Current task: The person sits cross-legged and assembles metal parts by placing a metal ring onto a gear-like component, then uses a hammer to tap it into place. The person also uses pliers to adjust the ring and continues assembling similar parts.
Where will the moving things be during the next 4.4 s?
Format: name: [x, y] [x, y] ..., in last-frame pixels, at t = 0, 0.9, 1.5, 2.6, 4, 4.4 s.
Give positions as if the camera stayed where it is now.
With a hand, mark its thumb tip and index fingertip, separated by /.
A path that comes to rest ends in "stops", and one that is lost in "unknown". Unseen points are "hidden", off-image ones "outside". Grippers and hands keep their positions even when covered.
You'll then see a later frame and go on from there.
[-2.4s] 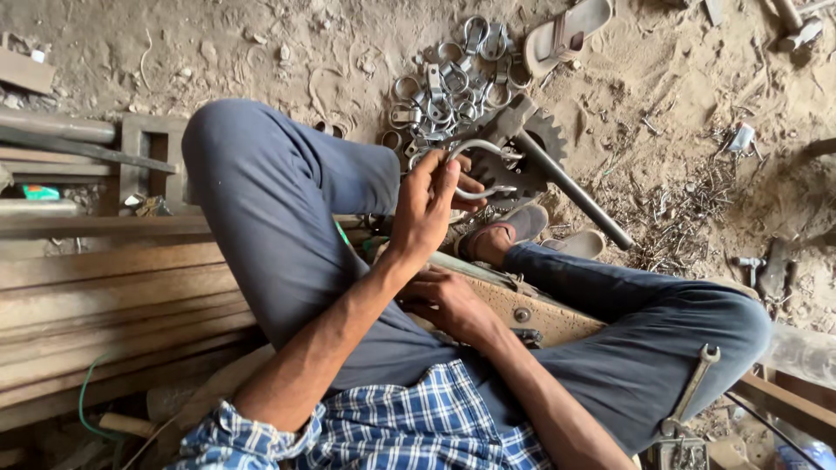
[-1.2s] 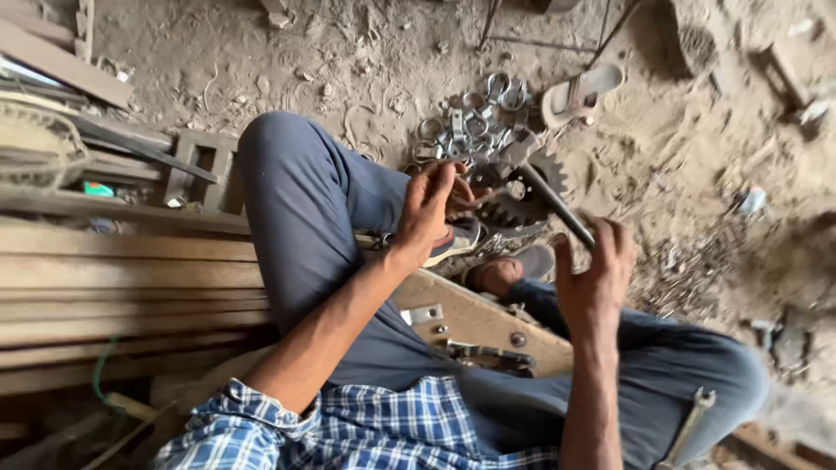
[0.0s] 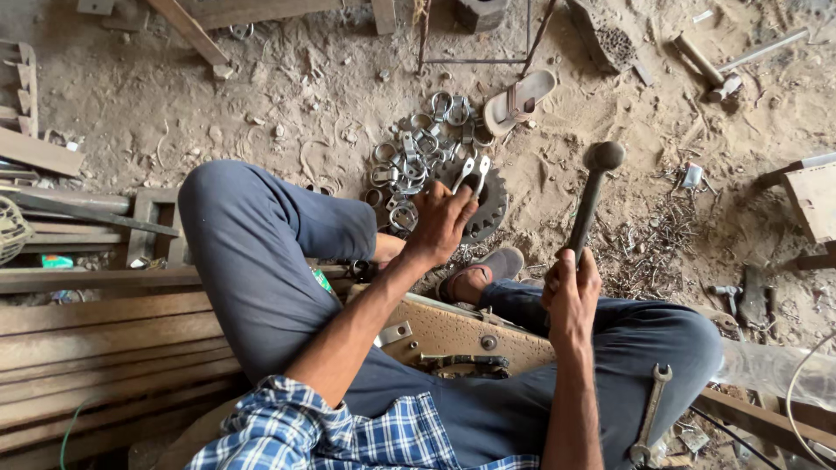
small sledge hammer with metal handle: [589, 202] [593, 174] [609, 162] [532, 242] [555, 242] [541, 243]
U-shaped metal clamp: [470, 179] [474, 187] [475, 190] [466, 209] [481, 200] [478, 201]
left hand: [473, 204]/[468, 206] [466, 202]/[464, 194] [468, 208]/[466, 197] [470, 228]/[461, 217] [479, 215]/[472, 200] [477, 209]/[469, 209]
right hand: [567, 251]/[556, 264] [584, 243]/[565, 265] [592, 244]/[567, 264] [555, 283]/[521, 305] [556, 290]/[529, 303] [539, 294]/[523, 310]

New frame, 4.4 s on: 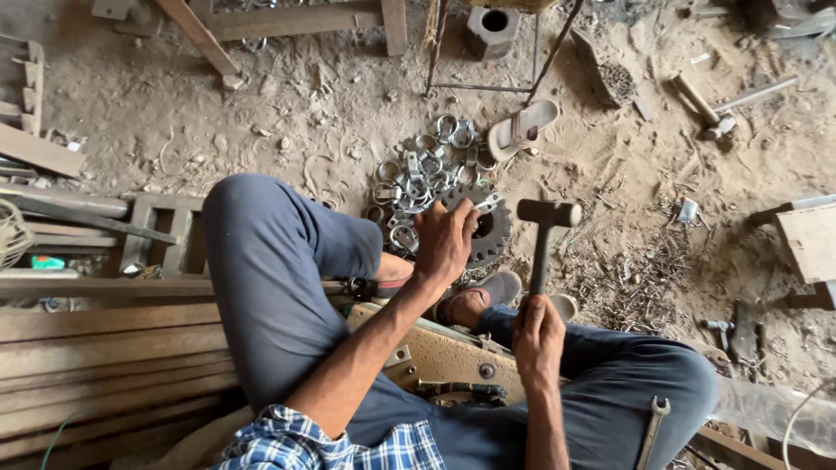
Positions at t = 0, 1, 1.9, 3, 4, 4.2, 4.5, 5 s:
small sledge hammer with metal handle: [541, 251] [744, 224] [564, 293] [599, 291] [549, 271] [535, 260] [545, 265] [593, 268]
U-shaped metal clamp: [481, 206] [482, 210] [465, 202] [396, 217] [392, 219] [430, 210] [449, 199] [485, 217]
left hand: [480, 214]/[471, 215] [481, 215]/[473, 203] [452, 200]/[463, 213] [369, 181]/[408, 214] [413, 217]/[402, 203] [437, 207]/[433, 210] [460, 220]/[446, 220] [482, 229]/[474, 230]
right hand: [537, 300]/[520, 317] [697, 296]/[663, 316] [568, 314]/[536, 331] [573, 317]/[555, 310] [534, 302]/[525, 310] [527, 299]/[504, 305] [539, 307]/[522, 313] [578, 315]/[551, 314]

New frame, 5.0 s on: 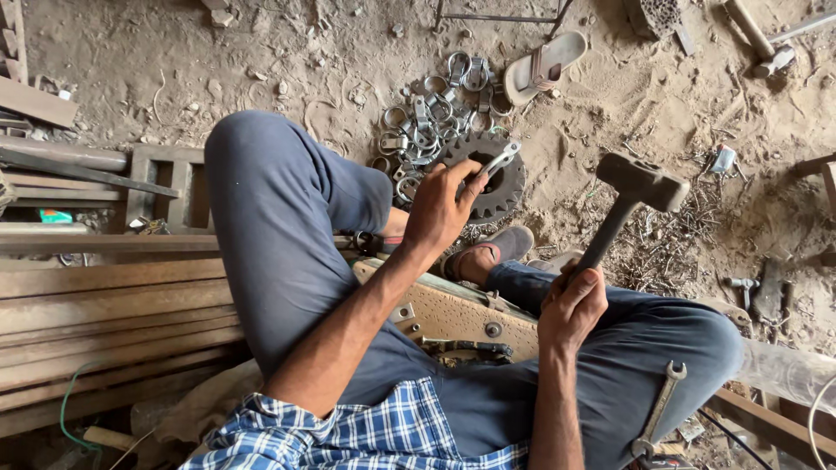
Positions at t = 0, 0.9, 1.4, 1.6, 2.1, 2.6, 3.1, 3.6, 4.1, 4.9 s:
small sledge hammer with metal handle: [614, 222] [555, 202] [548, 197] [750, 204] [550, 240] [554, 228] [566, 229] [565, 232] [576, 208] [699, 230]
U-shaped metal clamp: [494, 164] [494, 165] [496, 168] [499, 169] [476, 166] [474, 170] [470, 155] [491, 163] [504, 166] [500, 168]
left hand: [489, 178]/[481, 179] [488, 168]/[475, 175] [489, 172]/[477, 163] [492, 182]/[482, 178] [464, 172]/[473, 158] [481, 188]/[467, 169] [459, 171]/[457, 167] [483, 173]/[485, 166] [494, 173]/[493, 177] [486, 169]/[491, 180]
right hand: [594, 273]/[563, 272] [552, 250]/[542, 263] [569, 242]/[563, 258] [684, 277]/[640, 283] [558, 264]/[525, 274] [561, 255]/[530, 265] [572, 258]/[540, 265] [567, 260]/[540, 269] [554, 255]/[557, 270] [632, 281]/[609, 290]

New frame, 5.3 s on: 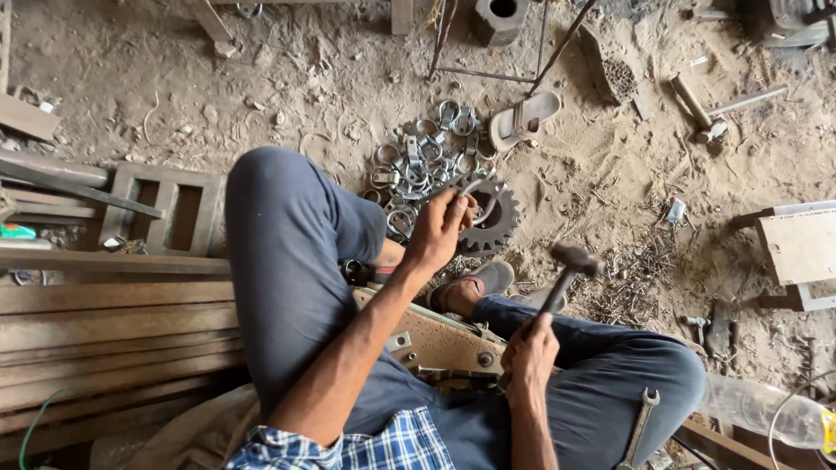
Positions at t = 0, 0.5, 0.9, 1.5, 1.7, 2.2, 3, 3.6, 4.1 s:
small sledge hammer with metal handle: [556, 292] [573, 290] [576, 295] [572, 297] [567, 282] [554, 246] [629, 218] [647, 230] [631, 241]
U-shaped metal clamp: [479, 197] [492, 199] stops
left hand: [466, 198]/[473, 209] [489, 223]/[485, 199] [482, 221]/[486, 216] [488, 218]/[496, 202] [492, 220]/[485, 218] [491, 213]/[483, 218] [491, 206]/[483, 216] [493, 211]/[484, 219] [491, 216]/[480, 230]
right hand: [550, 312]/[526, 332] [564, 308]/[536, 323] [569, 313]/[541, 319] [575, 317]/[540, 322] [557, 306]/[531, 322] [543, 294]/[528, 307] [611, 269]/[581, 290] [610, 282]/[591, 290] [580, 278]/[571, 293]

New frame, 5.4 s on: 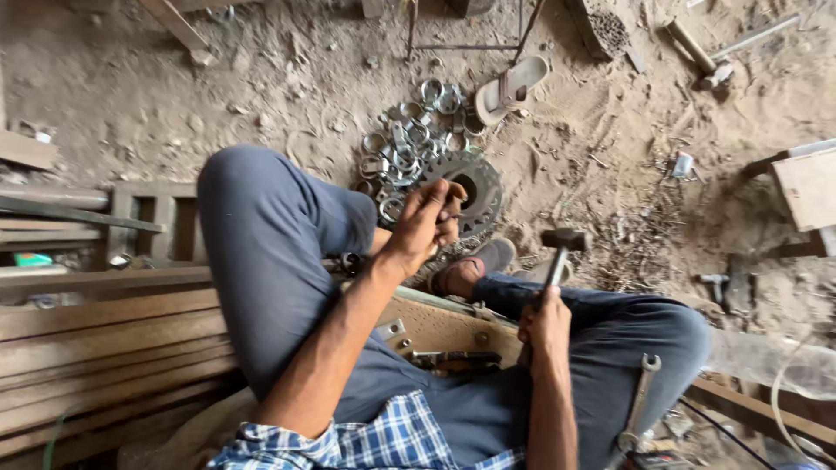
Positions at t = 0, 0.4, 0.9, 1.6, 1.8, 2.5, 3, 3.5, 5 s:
small sledge hammer with metal handle: [555, 270] [538, 249] [540, 256] [545, 256] [543, 251] [693, 208] [705, 208] [568, 266] [520, 234]
U-shaped metal clamp: [451, 196] [450, 181] [460, 191] [465, 181] [473, 194] [475, 180] [470, 186] [382, 169] [425, 174]
left hand: [441, 183]/[460, 201] [424, 179]/[450, 195] [454, 207]/[460, 198] [458, 197]/[456, 176] [475, 205]/[471, 193] [474, 184]/[470, 181] [473, 180]/[470, 187] [406, 173]/[399, 170] [464, 189]/[422, 167]
right hand: [556, 286]/[533, 299] [539, 267]/[520, 279] [539, 272]/[521, 286] [543, 272]/[524, 287] [543, 270]/[524, 289] [620, 273]/[603, 272] [675, 269]/[639, 281] [551, 281]/[543, 304] [516, 265]/[509, 289]

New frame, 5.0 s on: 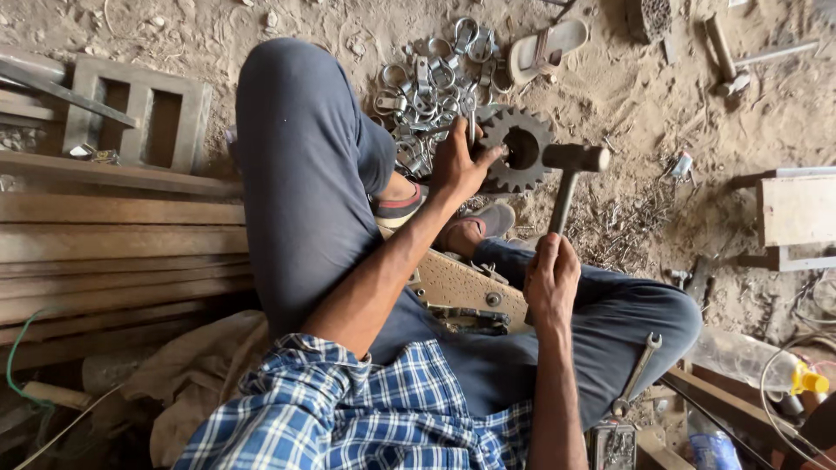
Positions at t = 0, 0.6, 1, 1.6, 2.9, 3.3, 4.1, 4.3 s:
small sledge hammer with metal handle: [563, 202] [534, 178] [552, 207] stops
U-shaped metal clamp: [470, 120] [476, 107] [498, 185] hidden [446, 166] [468, 206] [472, 228] [477, 239]
metal ring clamp with holed tab: [413, 277] [413, 277] [413, 277] [413, 277] [491, 235] [506, 248] [513, 246] [503, 243]
left hand: [509, 145]/[469, 112] [495, 129]/[479, 119] [544, 266]/[510, 209] [519, 403]/[532, 333] [469, 158]/[466, 179] [487, 207]/[484, 203] [494, 254]/[486, 237] [492, 246]/[478, 240]
right hand: [555, 233]/[538, 255] [542, 213]/[558, 198] [611, 219]/[593, 174] [568, 233]/[516, 221] [496, 246]/[501, 228] [515, 236]/[513, 236] [501, 235]/[503, 230] [525, 234]/[512, 219]

